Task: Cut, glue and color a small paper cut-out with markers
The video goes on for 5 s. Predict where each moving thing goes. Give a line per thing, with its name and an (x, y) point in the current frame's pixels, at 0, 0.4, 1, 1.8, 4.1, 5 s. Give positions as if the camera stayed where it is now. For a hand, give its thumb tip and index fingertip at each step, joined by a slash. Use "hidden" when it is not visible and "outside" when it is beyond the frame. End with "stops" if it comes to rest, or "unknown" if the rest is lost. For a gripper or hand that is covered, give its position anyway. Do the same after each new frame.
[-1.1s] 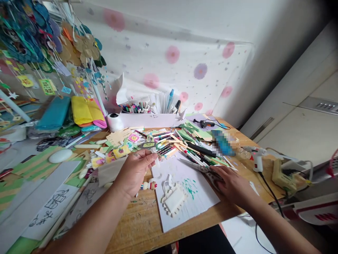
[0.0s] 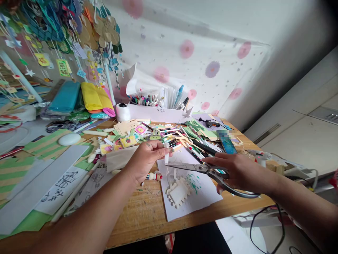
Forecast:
large silver scissors: (212, 171) (211, 173) (210, 175) (204, 183) hidden (214, 164)
small white paper strip: (166, 155) (167, 156) (165, 155) (164, 153) (170, 156) (173, 173)
left hand: (173, 149)/(166, 153) (173, 150)/(165, 154) (170, 145)/(165, 151) (171, 143)/(163, 150) (173, 162)/(169, 163) (182, 169)/(174, 172)
right hand: (213, 187)/(202, 162) (211, 188)/(200, 165) (211, 194)/(198, 169) (207, 201)/(193, 185) unknown

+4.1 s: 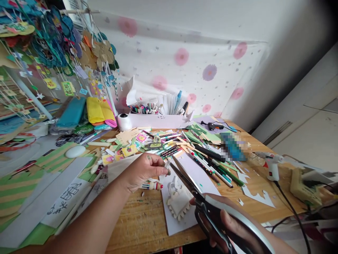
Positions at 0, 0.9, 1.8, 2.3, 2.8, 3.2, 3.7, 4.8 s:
large silver scissors: hidden (210, 175) (185, 165) (190, 159) (189, 163) (191, 160) (198, 157) hidden
small white paper strip: (167, 166) (171, 183) (175, 177) (181, 178) (180, 174) (178, 172) (182, 176) (173, 164)
left hand: (170, 172)/(168, 173) (179, 180)/(173, 182) (183, 179)/(173, 180) (184, 185)/(177, 187) (181, 179)/(180, 183) (180, 176)/(175, 180) (181, 187)/(175, 183) (174, 168)/(168, 171)

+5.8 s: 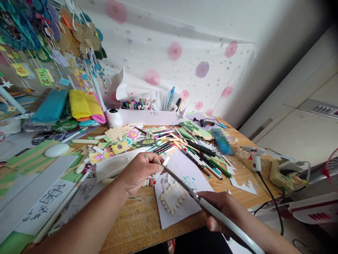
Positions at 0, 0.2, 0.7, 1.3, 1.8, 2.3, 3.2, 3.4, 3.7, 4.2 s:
large silver scissors: (205, 205) (204, 203) (206, 207) (217, 172) (213, 166) (220, 168) stops
small white paper strip: (164, 165) (164, 164) (166, 166) (169, 172) (173, 171) (175, 173) (185, 177) stops
left hand: (163, 169)/(157, 171) (164, 166)/(161, 166) (170, 173)/(169, 171) (172, 170)/(167, 170) (176, 173)/(170, 170) (176, 179)/(179, 178) (170, 173)/(185, 174) (168, 169)/(177, 171) (167, 183)/(168, 179) (167, 173)/(168, 176)
right hand: (205, 223)/(191, 201) (209, 220)/(192, 201) (217, 233)/(197, 216) (217, 177)/(216, 165) (217, 169)/(216, 163) (177, 173)/(178, 178) (197, 168)/(191, 166) (192, 172)/(185, 170) (185, 176)/(180, 176) (199, 171)/(195, 171)

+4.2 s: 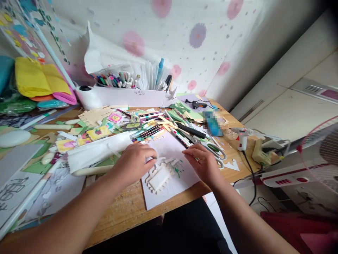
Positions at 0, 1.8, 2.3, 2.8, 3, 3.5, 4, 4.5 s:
white hot glue gun: (242, 138) (242, 138) (243, 136) (264, 144) (249, 155) (207, 175) (194, 190) (186, 190)
small white paper strip: (174, 162) (174, 162) (174, 162) (174, 162) (174, 162) (160, 162) (146, 184) (148, 182)
left hand: (153, 158)/(153, 161) (192, 231)/(202, 246) unknown
right hand: (186, 154)/(182, 155) (202, 214)/(211, 216) (242, 143)/(252, 144) (251, 154)/(246, 155) (233, 166)/(226, 159) (199, 188)/(192, 180) (186, 202)/(182, 201) (179, 203)/(183, 210)

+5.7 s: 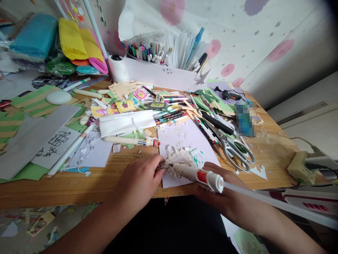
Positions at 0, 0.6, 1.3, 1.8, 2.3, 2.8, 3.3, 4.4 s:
white hot glue gun: (199, 176) (234, 179) (242, 181) (243, 179) (243, 180) (245, 167) (260, 157) (258, 146)
small white paper strip: (165, 165) (167, 162) (169, 165) (171, 165) (170, 164) hidden hidden (188, 131)
left hand: (160, 169)/(163, 166) (159, 165)/(163, 168) (162, 170)/(167, 167) (163, 171)/(170, 165) (162, 172)/(170, 163) (164, 171)/(171, 167) (184, 149)/(182, 149) (187, 134)/(185, 136)
right hand: (196, 188)/(201, 194) (210, 189)/(210, 191) (215, 191)/(211, 192) (214, 191)/(213, 193) (216, 190)/(213, 193) (219, 181)/(217, 180) (232, 169)/(227, 172) (231, 163)/(227, 167)

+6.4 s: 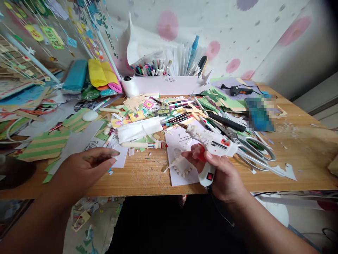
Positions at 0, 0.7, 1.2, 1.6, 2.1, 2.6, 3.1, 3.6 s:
white hot glue gun: (210, 145) (210, 155) (211, 156) (210, 157) (212, 157) (226, 194) (217, 191) (227, 176)
small white paper strip: hidden hidden hidden (171, 175) (182, 180) (169, 166) (170, 168) (167, 168)
narrow white paper scrap: (166, 169) (157, 162) (126, 165) stops
left hand: (120, 161)/(120, 158) (148, 165)/(152, 167) (121, 182)/(126, 182) (166, 172)/(168, 166) (185, 182)/(181, 180) (167, 168)/(166, 171) (169, 168)/(170, 171) (162, 169)/(167, 168)
right hand: (206, 153)/(199, 157) (201, 165)/(193, 161) (201, 165)/(194, 165) (186, 179)/(187, 166) (187, 175)/(192, 162) (205, 205)/(209, 203) (201, 198)/(201, 203) (208, 183)/(212, 184)

